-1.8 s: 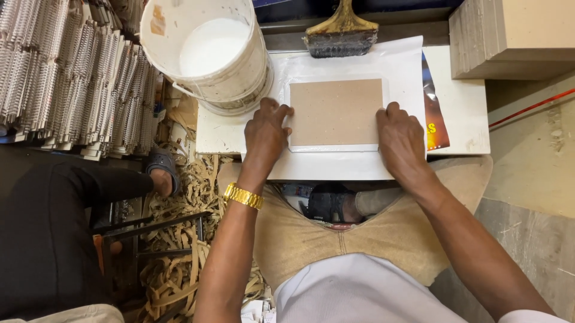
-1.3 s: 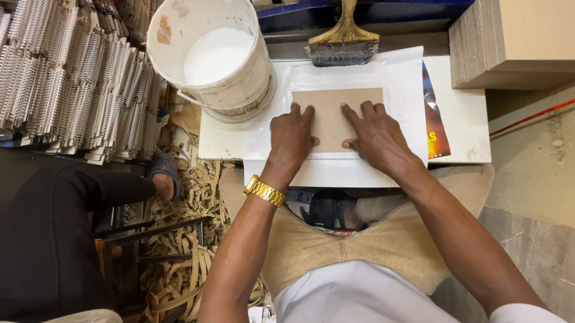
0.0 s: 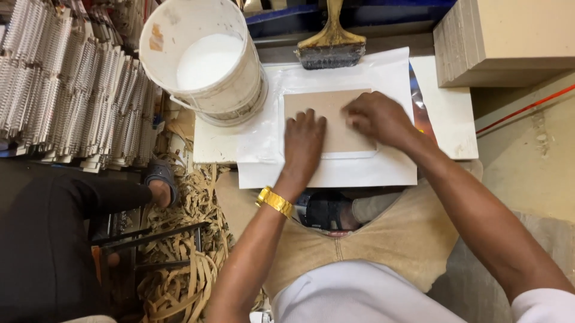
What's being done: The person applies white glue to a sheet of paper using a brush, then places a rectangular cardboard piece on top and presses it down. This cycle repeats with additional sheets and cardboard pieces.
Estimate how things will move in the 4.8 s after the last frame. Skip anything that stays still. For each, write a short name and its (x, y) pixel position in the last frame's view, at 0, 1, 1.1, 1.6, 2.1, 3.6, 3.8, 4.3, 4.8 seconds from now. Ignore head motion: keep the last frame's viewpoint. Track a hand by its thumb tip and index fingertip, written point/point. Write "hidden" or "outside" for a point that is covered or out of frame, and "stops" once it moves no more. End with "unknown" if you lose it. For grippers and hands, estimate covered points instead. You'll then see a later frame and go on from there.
wide wooden-handled glue brush: (332, 38) (406, 36) (399, 51) (285, 76) (345, 33) (348, 29) stops
cardboard piece with blue printed cover sheet: (329, 122) (331, 113) (329, 114) (326, 116) (326, 121) (329, 122) (329, 123) (328, 119) (414, 55)
left hand: (316, 131)/(321, 125) (321, 155)/(334, 126) (320, 154)/(333, 126) (324, 148)/(333, 127) (270, 135)/(271, 124) (298, 181)/(302, 172) (327, 187)/(326, 179) (327, 177)/(323, 169) (319, 167)/(317, 169)
right hand: (353, 117)/(346, 102) (397, 49)/(393, 39) (394, 60)/(388, 55) (291, 81)/(293, 76) (347, 36)/(345, 24) (322, 158)/(321, 152) (322, 156)/(320, 150) (320, 152)/(322, 146) (459, 38)/(456, 40)

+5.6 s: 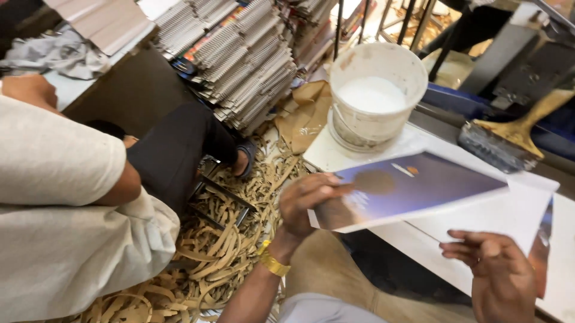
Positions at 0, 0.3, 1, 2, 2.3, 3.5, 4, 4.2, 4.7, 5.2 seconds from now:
wide wooden-handled glue brush: (512, 133) (512, 133) (512, 133) (514, 130) (524, 154) (516, 207) (438, 251) (441, 216) (397, 212) (389, 221)
cardboard piece with blue printed cover sheet: (404, 188) (185, 15) outside hidden hidden hidden hidden hidden hidden hidden
left hand: (331, 199)/(329, 190) (186, 71)/(155, 61) outside/(15, 7) (384, 162)/(380, 167) (388, 184)/(382, 165) (386, 187)/(377, 168) (389, 186)/(380, 174) (385, 165)/(378, 167) (363, 147)/(371, 166) (358, 146)/(369, 165)
right hand: (476, 257)/(470, 242) (460, 254)/(451, 250) unknown

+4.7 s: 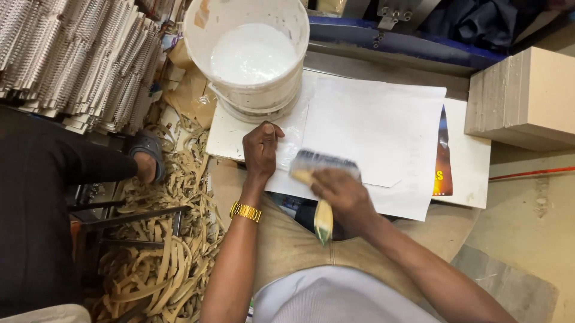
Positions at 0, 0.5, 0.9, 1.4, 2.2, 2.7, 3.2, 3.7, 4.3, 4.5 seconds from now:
wide wooden-handled glue brush: (324, 184) (320, 199) (345, 101) (419, 119) (423, 160) (390, 223) (351, 169) (329, 146) (322, 170) (321, 139)
left hand: (266, 124)/(283, 139) (260, 124)/(280, 139) (262, 125)/(279, 139) (274, 121)/(282, 138) (308, 142)/(293, 140) (310, 142)/(292, 141) (294, 129)/(287, 136) (241, 128)/(270, 139) (226, 136)/(258, 141) (229, 135)/(260, 142)
right hand: (317, 190)/(314, 183) (320, 197)/(314, 187) (336, 110)/(345, 93) (407, 115)/(426, 112) (411, 154)/(431, 154) (381, 223)/(372, 216) (342, 176)/(335, 170) (328, 155)/(328, 152) (318, 175)/(315, 165) (319, 143)/(317, 136)

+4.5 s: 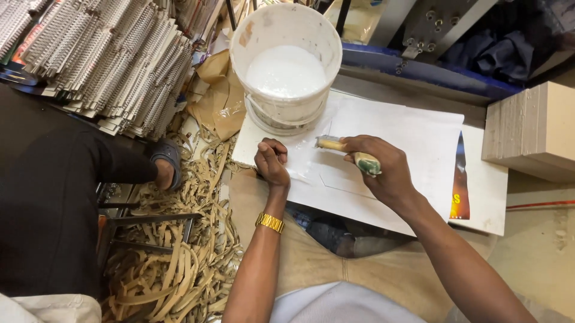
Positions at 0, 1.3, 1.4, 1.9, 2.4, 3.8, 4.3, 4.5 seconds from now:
wide wooden-handled glue brush: (349, 151) (275, 52) (299, 64) (369, 127) (373, 100) (430, 151) (383, 216) (380, 205)
left hand: (257, 143)/(284, 152) (282, 143)/(295, 155) (281, 142)/(295, 156) (285, 141)/(298, 156) (289, 141)/(299, 157) (292, 137)/(302, 154) (290, 137)/(302, 154) (273, 140)/(294, 154)
right hand: (344, 155)/(343, 148) (285, 61)/(286, 55) (304, 75)/(320, 66) (361, 135)/(366, 114) (364, 108)/(371, 93) (431, 148)/(449, 145) (383, 223)/(376, 214) (366, 210)/(361, 200)

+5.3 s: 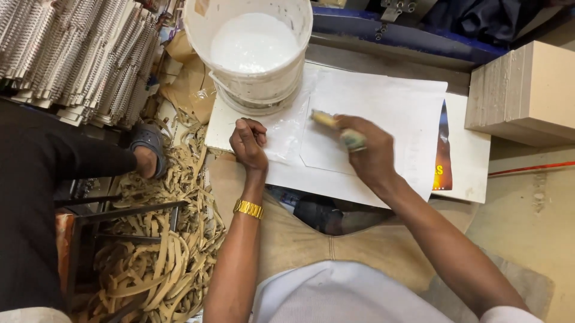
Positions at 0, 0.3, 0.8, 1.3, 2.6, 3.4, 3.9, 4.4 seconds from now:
wide wooden-handled glue brush: (337, 128) (330, 159) (359, 89) (363, 131) (394, 75) (372, 65) (382, 107) (413, 125)
left hand: (237, 123)/(265, 134) (238, 123)/(266, 134) (252, 122)/(272, 136) (257, 121)/(273, 137) (260, 119)/(275, 136) (263, 120)/(276, 134) stops
right hand: (340, 143)/(334, 136) (329, 166)/(325, 157) (348, 89)/(359, 73) (360, 135)/(363, 123) (382, 77)/(397, 63) (358, 71)/(370, 58) (383, 100)/(398, 91) (409, 120)/(425, 117)

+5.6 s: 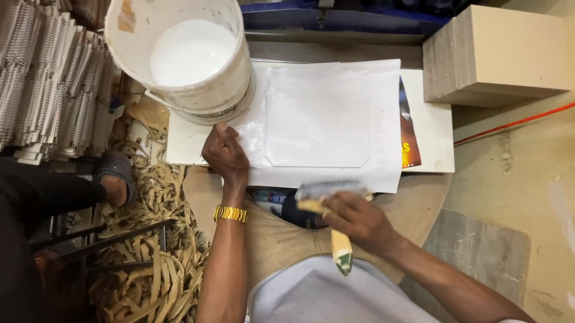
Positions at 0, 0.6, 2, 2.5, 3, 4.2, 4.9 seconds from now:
wide wooden-handled glue brush: (336, 211) (303, 180) (129, 39) (303, 59) (308, 59) (399, 118) (291, 168)
left hand: (217, 126)/(237, 139) (210, 130)/(233, 141) (214, 129)/(232, 141) (212, 127)/(233, 141) (213, 127)/(234, 141) (217, 123)/(238, 139) (197, 129)/(226, 139)
right hand: (331, 216)/(326, 214) (293, 198)/(289, 194) (161, 37)/(141, 34) (310, 44)/(311, 35) (300, 70)/(308, 51) (384, 117)/(406, 112) (287, 176)/(282, 168)

